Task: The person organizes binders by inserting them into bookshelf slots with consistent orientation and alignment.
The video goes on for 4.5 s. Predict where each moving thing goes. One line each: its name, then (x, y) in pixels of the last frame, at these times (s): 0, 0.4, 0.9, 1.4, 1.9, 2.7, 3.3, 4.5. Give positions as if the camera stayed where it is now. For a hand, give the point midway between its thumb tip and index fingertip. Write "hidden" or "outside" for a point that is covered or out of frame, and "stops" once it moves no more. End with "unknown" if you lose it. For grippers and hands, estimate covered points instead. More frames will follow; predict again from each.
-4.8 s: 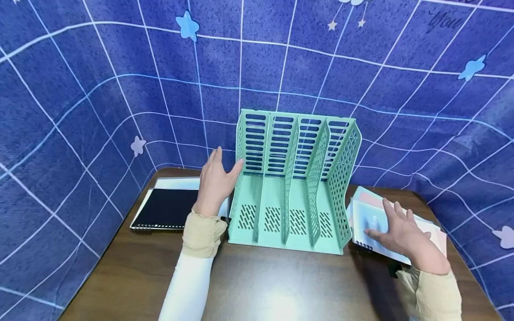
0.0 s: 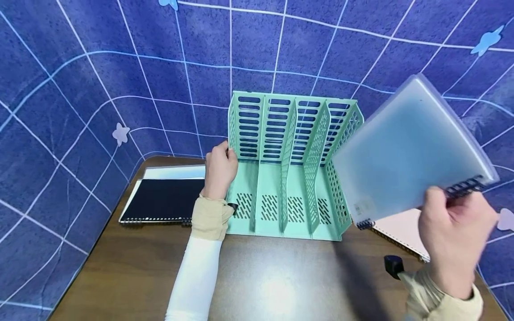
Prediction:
translucent blue binder notebook: (411, 153) (373, 152) (355, 155) (344, 160) (336, 162) (330, 166) stops
right hand: (430, 183) (391, 181) (369, 179) (356, 179) (343, 180) (328, 177) (326, 177) (378, 178)

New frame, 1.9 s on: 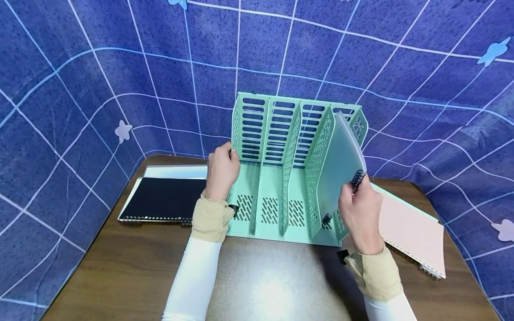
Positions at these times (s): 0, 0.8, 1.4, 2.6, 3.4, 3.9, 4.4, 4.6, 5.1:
pink binder notebook: (401, 228) (401, 228) (401, 228) (401, 228) (401, 228) (396, 224) (398, 221) (398, 216) (399, 193)
right hand: (346, 185) (331, 181) (329, 181) (381, 183) (362, 218) (366, 228) (372, 221) (379, 217) (400, 200)

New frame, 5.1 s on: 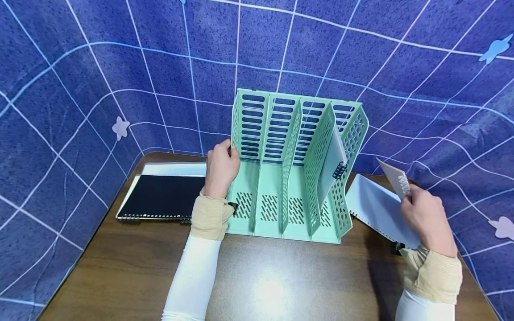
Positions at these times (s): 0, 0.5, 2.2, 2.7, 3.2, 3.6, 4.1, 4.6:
pink binder notebook: (401, 192) (409, 187) hidden hidden (409, 159) (392, 160) (375, 163) (368, 167)
right hand: (399, 198) (416, 189) unknown

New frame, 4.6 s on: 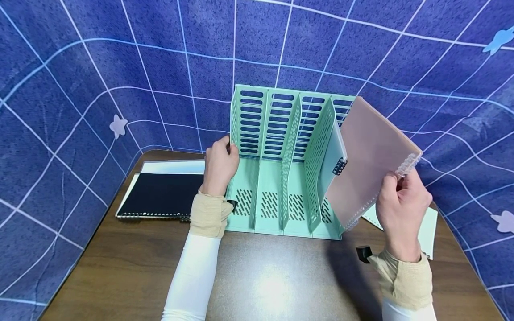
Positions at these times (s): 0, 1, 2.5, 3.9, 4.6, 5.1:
pink binder notebook: (368, 163) (358, 167) (349, 171) (339, 173) stops
right hand: (387, 174) (371, 173) (353, 179) (337, 184) (333, 181) (332, 183)

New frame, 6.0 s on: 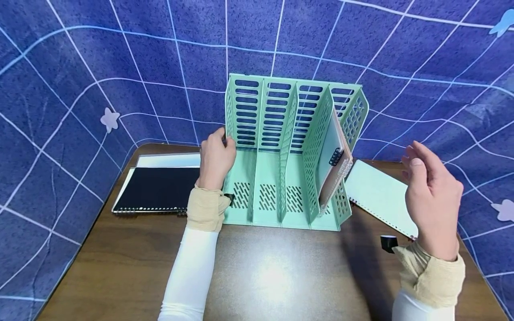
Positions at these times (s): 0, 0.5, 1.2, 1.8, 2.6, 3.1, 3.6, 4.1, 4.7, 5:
right hand: (408, 149) (406, 152) (386, 164) (371, 171) (357, 182) (355, 190) (352, 198) (351, 201) (348, 202) (345, 205)

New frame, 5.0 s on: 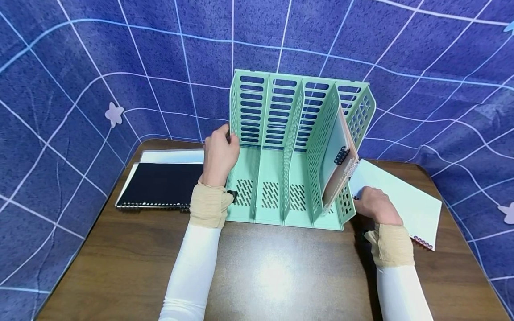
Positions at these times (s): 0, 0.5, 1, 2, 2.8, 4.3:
right hand: (349, 204) (351, 199) (355, 197) (358, 196) (361, 193) (367, 189)

